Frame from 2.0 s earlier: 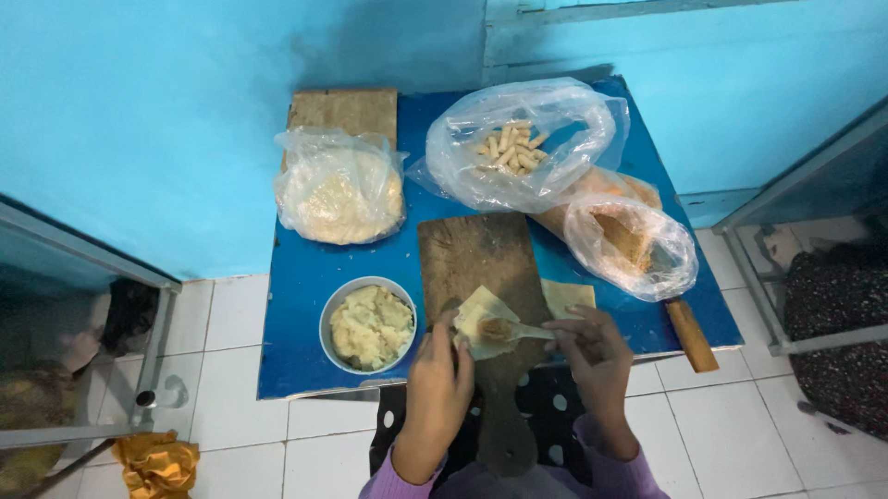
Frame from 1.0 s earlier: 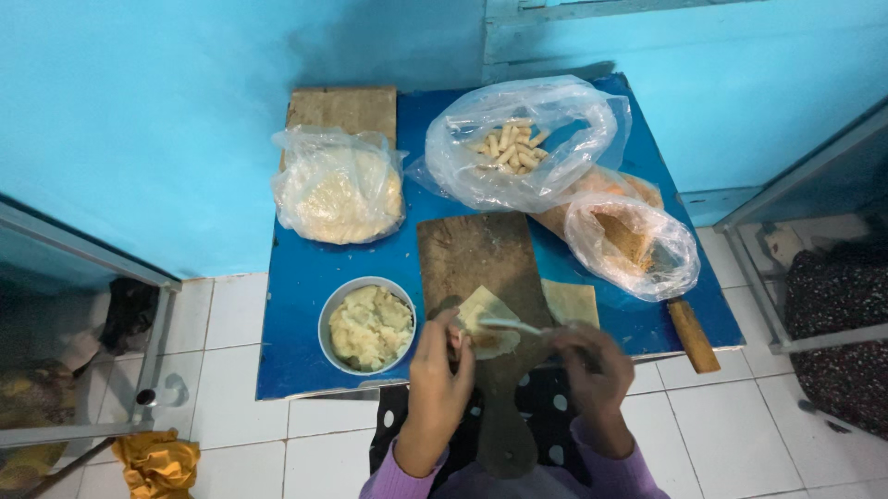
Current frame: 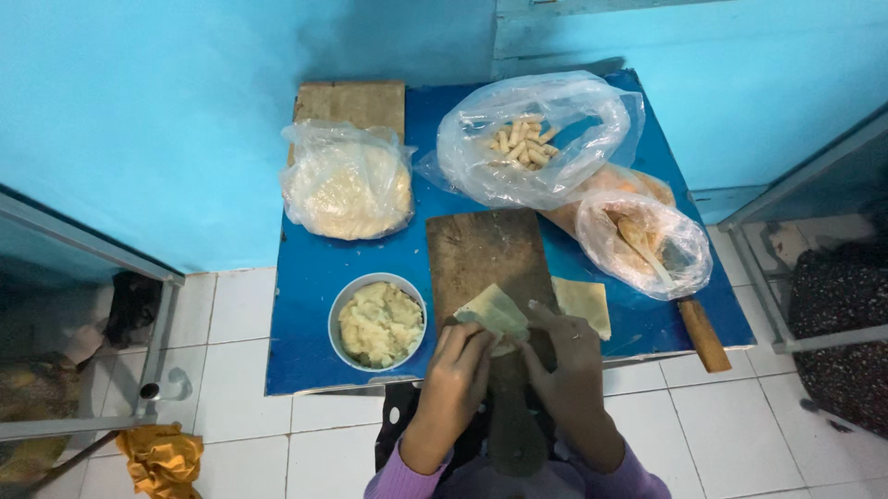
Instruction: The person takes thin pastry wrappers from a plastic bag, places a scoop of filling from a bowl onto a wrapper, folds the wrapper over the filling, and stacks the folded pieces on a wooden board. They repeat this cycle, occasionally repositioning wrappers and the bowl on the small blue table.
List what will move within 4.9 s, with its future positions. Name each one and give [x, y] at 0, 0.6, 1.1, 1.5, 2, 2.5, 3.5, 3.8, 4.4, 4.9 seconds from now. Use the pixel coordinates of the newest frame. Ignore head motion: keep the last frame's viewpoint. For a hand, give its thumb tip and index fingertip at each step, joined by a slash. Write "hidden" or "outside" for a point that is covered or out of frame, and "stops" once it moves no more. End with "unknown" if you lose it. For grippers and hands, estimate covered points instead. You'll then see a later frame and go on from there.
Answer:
left hand: [486, 354]/[490, 337] [485, 358]/[493, 335] [491, 358]/[493, 337] [492, 353]/[491, 338] [481, 347]/[486, 335] [480, 349]/[487, 338] [480, 331]/[485, 322] [479, 331]/[483, 315] [474, 320]/[478, 286] [513, 333]/[494, 291]
right hand: [522, 344]/[533, 306] [508, 341]/[518, 315] [512, 361]/[507, 328] [504, 349]/[506, 324] [506, 341]/[509, 314] [502, 341]/[504, 320] [497, 339]/[490, 306] [507, 330]/[488, 303] [509, 305]/[512, 282] [525, 336]/[525, 281]

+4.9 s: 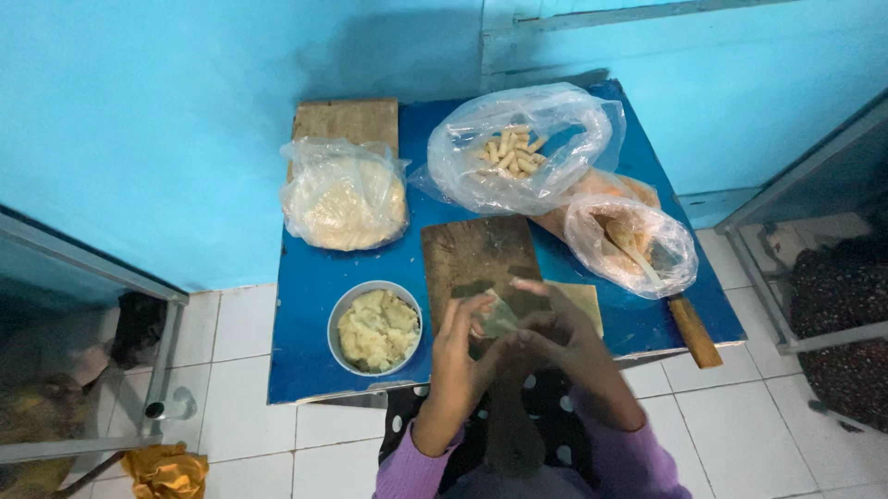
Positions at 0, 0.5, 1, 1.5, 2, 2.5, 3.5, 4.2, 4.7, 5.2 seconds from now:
pale plastic spoon: [635, 252] [636, 254] [636, 256] [643, 243] [662, 260] [541, 324] [514, 323] [511, 324] [645, 284] [633, 250]
left hand: [510, 337]/[490, 296] [486, 329]/[469, 295] [485, 335]/[474, 289] [477, 336]/[471, 316] [475, 339]/[476, 315] [473, 340]/[474, 318] [487, 331]/[474, 305] [491, 333]/[465, 300] [467, 342]/[453, 304] [470, 340]/[472, 329]
right hand: [522, 340]/[520, 286] [604, 217]/[634, 160] [640, 280]/[662, 261] [645, 250]/[656, 226] [693, 276]/[713, 250] [588, 328]/[598, 302] [557, 331]/[569, 309] [553, 333]/[573, 315] [686, 304]/[720, 295] [556, 319]/[577, 291]

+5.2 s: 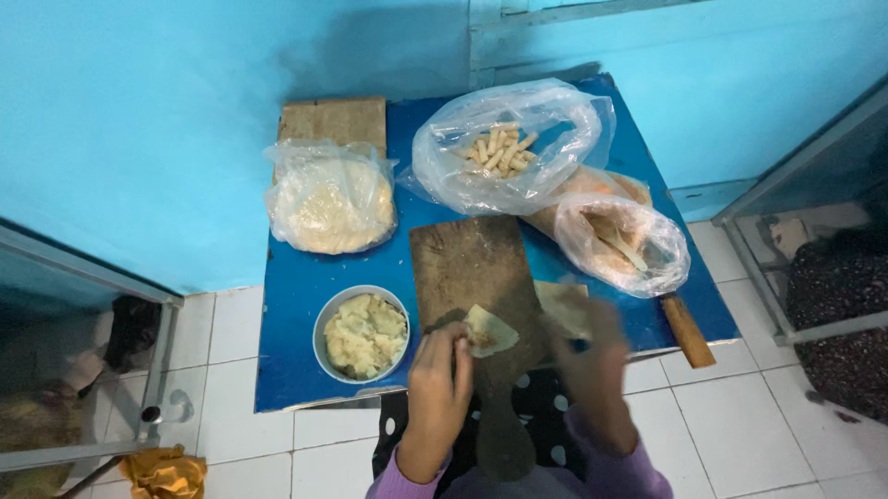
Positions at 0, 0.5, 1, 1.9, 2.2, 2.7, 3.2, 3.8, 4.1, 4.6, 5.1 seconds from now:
pastry wrapper with brown filling: [487, 331] [489, 328] [487, 328] [481, 322] [479, 321] [480, 321] [480, 319] [481, 315] [478, 312] stops
left hand: [462, 342]/[464, 331] [480, 351]/[477, 339] [475, 353]/[475, 340] [483, 362]/[482, 341] [477, 365]/[481, 338] [470, 342]/[472, 331] [467, 344]/[475, 335] [467, 336]/[475, 323] [468, 327]/[473, 318] [472, 330]/[473, 317] [468, 318]/[467, 311]
right hand: [549, 319]/[570, 291] [514, 337]/[519, 294] [507, 340]/[519, 289] [500, 359]/[493, 328] [495, 344]/[494, 323] [494, 337]/[491, 317] [494, 345]/[490, 327] [493, 330]/[478, 293] [494, 322]/[474, 291] [486, 333]/[475, 297] [485, 326]/[475, 298]

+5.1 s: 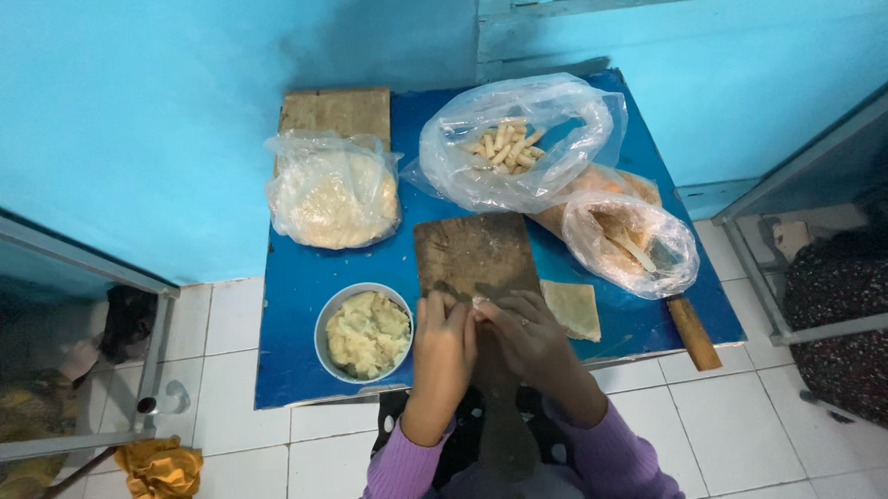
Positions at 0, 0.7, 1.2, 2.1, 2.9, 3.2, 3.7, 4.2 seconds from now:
pastry wrapper with brown filling: [477, 309] [487, 305] [499, 336] hidden hidden hidden hidden hidden
stack of pastry wrappers: [570, 308] [570, 308] [570, 308] [565, 306] [496, 328] [472, 331] [476, 336] [483, 335]
left hand: [470, 316]/[469, 308] [486, 321]/[471, 286] [499, 347]/[491, 332] [536, 380]/[528, 350] [513, 352]/[498, 328] [476, 348]/[468, 335] [488, 359]/[476, 337] [474, 346]/[469, 339]
right hand: [488, 324]/[479, 296] [499, 315]/[507, 263] [521, 343]/[533, 319] [565, 311]/[572, 261] [515, 353]/[530, 320] [491, 353]/[514, 306] [487, 358]/[509, 310] [517, 328]/[534, 284]

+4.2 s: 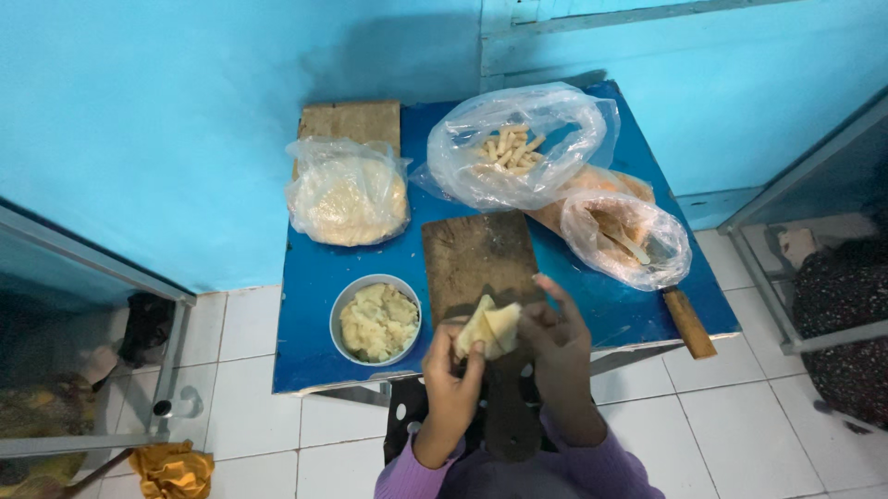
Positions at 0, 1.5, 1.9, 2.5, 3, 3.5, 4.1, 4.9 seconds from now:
stack of pastry wrappers: [487, 326] [461, 312] stops
left hand: [480, 341]/[474, 335] [482, 351]/[484, 347] [493, 358]/[488, 354] [499, 360]/[491, 348] [471, 352]/[473, 342] [495, 372]/[486, 332] [488, 362]/[478, 334] [496, 361]/[485, 340]
right hand: [520, 324]/[537, 283] [503, 364]/[528, 331] [507, 365]/[535, 328] [515, 360]/[536, 323] [518, 359]/[542, 307] [520, 344]/[535, 303] [506, 351]/[531, 308] [505, 362]/[521, 320]

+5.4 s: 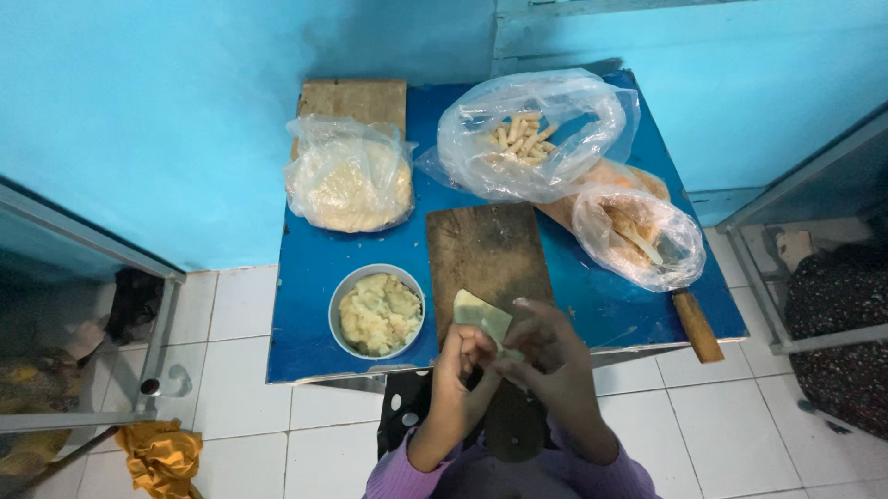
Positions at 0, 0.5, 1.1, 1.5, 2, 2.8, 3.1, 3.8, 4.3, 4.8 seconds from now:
thin translucent pastry wrapper: [508, 356] [499, 348] [505, 331] [533, 323] [499, 241] stops
pale yellow pastry wrapper: [497, 347] [492, 346] [484, 350] [452, 351] [452, 348] [467, 343] [506, 288] [499, 249] stops
left hand: [497, 369]/[486, 349] [516, 371]/[488, 348] [478, 340]/[475, 340] [438, 348]/[438, 345] [440, 347]/[440, 344] [470, 343]/[449, 338] [472, 338]/[449, 317] [467, 339]/[447, 318] [460, 343]/[446, 323] [455, 345]/[453, 340]
right hand: [503, 366]/[520, 306] [509, 357]/[526, 308] [511, 349]/[530, 296] [552, 318]/[552, 282] [513, 267]/[518, 235] [484, 357]/[491, 307] [518, 290]/[517, 257] [518, 243]/[506, 204] [510, 261]/[512, 217] [490, 327]/[491, 283]

